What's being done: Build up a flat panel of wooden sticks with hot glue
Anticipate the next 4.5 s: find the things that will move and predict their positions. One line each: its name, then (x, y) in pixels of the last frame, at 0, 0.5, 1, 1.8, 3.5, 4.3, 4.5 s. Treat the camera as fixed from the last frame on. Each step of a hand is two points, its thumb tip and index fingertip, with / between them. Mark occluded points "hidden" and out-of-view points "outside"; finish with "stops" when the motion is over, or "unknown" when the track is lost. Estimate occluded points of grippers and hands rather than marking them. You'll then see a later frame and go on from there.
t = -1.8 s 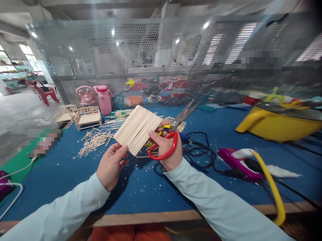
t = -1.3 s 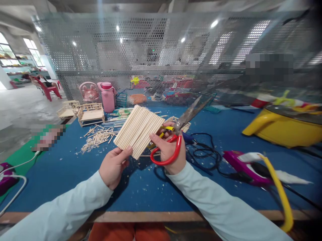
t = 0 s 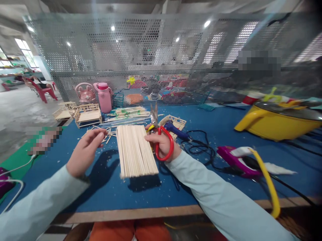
wooden stick panel with frame: (136, 151) (125, 147) (110, 129) (110, 130) (112, 134) (117, 141) (119, 143)
scissors with red and yellow handles: (158, 130) (162, 127) (146, 142) (147, 142) (147, 142) (149, 139) (147, 139)
left hand: (106, 135)/(108, 133) (119, 136)/(120, 136) (96, 126)/(101, 123) (97, 127)/(103, 127) (94, 130)/(103, 128) (98, 133)/(106, 131) (93, 132)/(107, 132)
right hand: (145, 137)/(146, 129) (153, 124)/(152, 124) (140, 142)/(138, 142) (137, 145)/(140, 141) (138, 145)/(139, 139) (136, 149)/(141, 132) (134, 152)/(142, 132)

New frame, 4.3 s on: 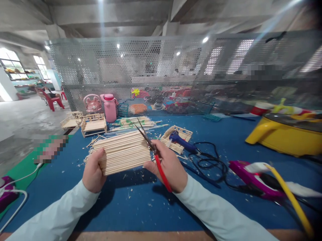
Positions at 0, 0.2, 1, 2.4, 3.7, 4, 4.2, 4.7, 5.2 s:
wooden stick panel with frame: (122, 152) (124, 155) (125, 157) (110, 144) (111, 146) (112, 147) (112, 147) (113, 147) (115, 147)
scissors with red and yellow handles: (154, 151) (153, 151) (154, 154) (147, 158) (149, 160) (149, 159) (149, 158) stops
left hand: (103, 144)/(111, 142) (99, 142)/(112, 143) (102, 144)/(112, 144) (84, 139)/(100, 133) (83, 142)/(99, 136) unknown
right hand: (142, 162)/(146, 144) (140, 165)/(147, 144) (141, 169)/(147, 147) (135, 171)/(143, 149) (134, 173)/(142, 153) (137, 170)/(143, 150) (138, 169)/(143, 149) (138, 169)/(143, 149) (136, 170)/(143, 150)

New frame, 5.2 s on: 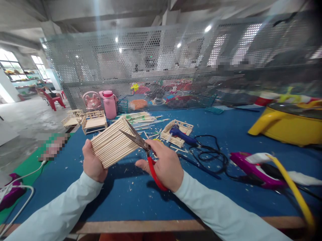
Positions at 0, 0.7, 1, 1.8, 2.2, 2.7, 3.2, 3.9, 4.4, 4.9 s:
wooden stick panel with frame: (115, 143) (126, 158) (127, 166) (138, 156) (132, 156) (133, 162) (133, 164) (131, 164) stops
scissors with red and yellow handles: (148, 149) (167, 138) (160, 141) (163, 139) (161, 148) (160, 153) (162, 154) (156, 152) stops
left hand: (89, 138)/(104, 132) (116, 143)/(128, 147) (118, 147)/(127, 150) (135, 160)/(142, 145) (128, 157)/(130, 151) (129, 163)/(132, 154) (128, 164)/(131, 155) (127, 165)/(130, 154) (127, 165)/(130, 154) (128, 167)/(130, 157)
right hand: (135, 164)/(143, 144) (150, 147)/(155, 134) (146, 155)/(148, 138) (149, 144)/(151, 133) (167, 145)/(155, 139) (163, 146)/(152, 145) (167, 143)/(155, 146) (159, 141)/(151, 145) (159, 140)/(151, 143) (159, 146)/(151, 148)

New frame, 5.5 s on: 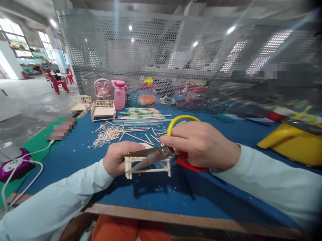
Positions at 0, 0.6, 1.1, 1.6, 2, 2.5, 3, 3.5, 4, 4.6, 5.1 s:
wooden stick panel with frame: (147, 161) (147, 161) (147, 161) (148, 165) (148, 165) (146, 159) (148, 162) (144, 153) stops
scissors with red and yellow handles: (169, 152) (165, 152) (165, 151) (162, 154) (163, 153) (162, 147) (160, 150) (170, 134) (176, 147) (174, 144) (170, 146)
left hand: (143, 163)/(147, 150) (143, 163)/(147, 150) (143, 162)/(148, 150) (144, 165)/(149, 153) (144, 166)/(149, 153) (140, 157)/(144, 151) (142, 159)/(147, 150) (139, 153)/(143, 146) (139, 157)/(141, 145) (139, 153)/(142, 145) (139, 156)/(143, 149)
right hand: (174, 142)/(163, 143) (172, 140)/(163, 142) (173, 140)/(162, 142) (166, 141)/(157, 142) (167, 141)/(157, 142) (171, 142)/(155, 138) (169, 143)/(156, 143) (171, 138)/(159, 130) (184, 146)/(166, 138) (179, 145)/(164, 137) (178, 142)/(160, 138)

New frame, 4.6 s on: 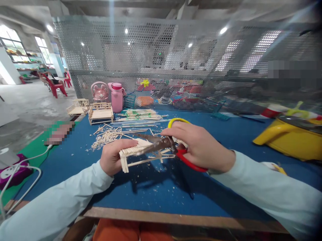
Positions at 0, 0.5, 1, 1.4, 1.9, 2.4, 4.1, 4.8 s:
wooden stick panel with frame: (141, 152) (141, 153) (142, 157) (143, 158) (131, 142) (151, 161) (151, 162) (142, 148)
scissors with red and yellow handles: (170, 143) (166, 146) (162, 150) (163, 151) (165, 131) (165, 133) (140, 134) (173, 145)
left hand: (136, 154)/(139, 146) (137, 157)/(140, 150) (138, 160)/(140, 149) (137, 159)/(142, 150) (129, 145)/(137, 140) (120, 132)/(122, 117) (143, 168)/(139, 158) (143, 156)/(136, 147)
right hand: (176, 144)/(161, 137) (174, 141)/(157, 138) (167, 139)/(157, 143) (169, 142)/(157, 145) (155, 129)/(156, 133) (162, 147)/(155, 134) (129, 145)/(139, 146) (155, 151)/(161, 141)

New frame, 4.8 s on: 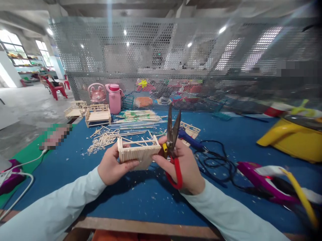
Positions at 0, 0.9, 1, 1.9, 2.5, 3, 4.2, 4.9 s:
wooden stick panel with frame: (139, 153) (134, 150) (134, 151) (136, 156) (138, 157) (140, 157) (141, 157) (142, 161)
scissors with red and yellow handles: (171, 149) (167, 151) (167, 151) (169, 155) (170, 158) (172, 159) (170, 158) (172, 163)
left hand: (139, 161)/(132, 152) (135, 160)/(127, 152) (135, 161)/(127, 153) (135, 165)/(128, 158) (136, 167)/(129, 162) (138, 167)/(130, 161) (139, 167)/(129, 162) (141, 170)/(131, 166)
right hand: (152, 156)/(158, 145) (174, 147)/(160, 143) (174, 145)/(161, 144) unknown

